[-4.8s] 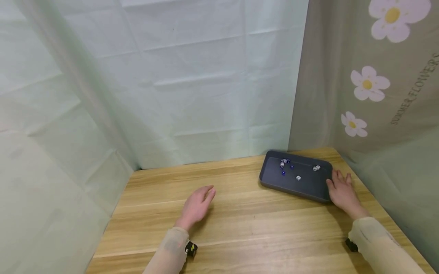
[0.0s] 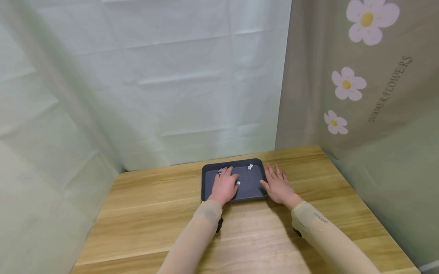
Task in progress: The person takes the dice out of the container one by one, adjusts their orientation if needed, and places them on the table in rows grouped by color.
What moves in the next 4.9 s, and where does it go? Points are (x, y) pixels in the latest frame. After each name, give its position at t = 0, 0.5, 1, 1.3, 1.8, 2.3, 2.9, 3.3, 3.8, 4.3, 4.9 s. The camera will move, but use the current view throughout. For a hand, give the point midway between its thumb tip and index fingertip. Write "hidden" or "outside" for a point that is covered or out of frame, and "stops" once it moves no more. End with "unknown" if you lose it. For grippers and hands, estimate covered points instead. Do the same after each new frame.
white die: (238, 183) (237, 183) (238, 184) (237, 183) (237, 184) (233, 182) (229, 182) (227, 182) (224, 186) (217, 191) (211, 201)
left hand: (231, 181) (230, 182) (231, 184) (231, 184) (230, 184) (226, 184) (223, 184) (221, 184) (217, 188) (211, 194) (205, 204)

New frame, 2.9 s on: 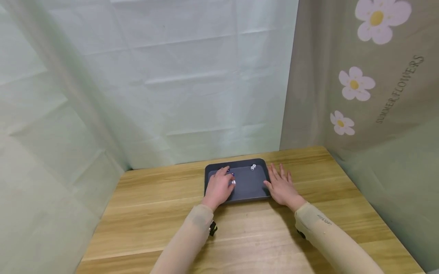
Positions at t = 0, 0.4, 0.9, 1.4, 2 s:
white die: (233, 182) (231, 182) (228, 186) (221, 191) (215, 201)
left hand: (227, 184) (224, 184) (221, 188) (214, 194) (209, 203)

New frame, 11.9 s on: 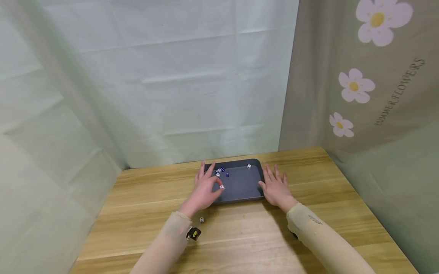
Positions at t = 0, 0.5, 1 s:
white die: (222, 186) (215, 203) (211, 209)
left hand: (215, 190) (208, 206) (205, 213)

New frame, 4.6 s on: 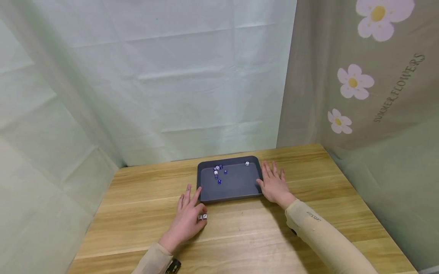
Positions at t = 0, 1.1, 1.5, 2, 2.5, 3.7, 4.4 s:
left hand: (198, 219) (208, 207) (209, 195) (223, 180) (233, 169) (239, 167) (236, 170)

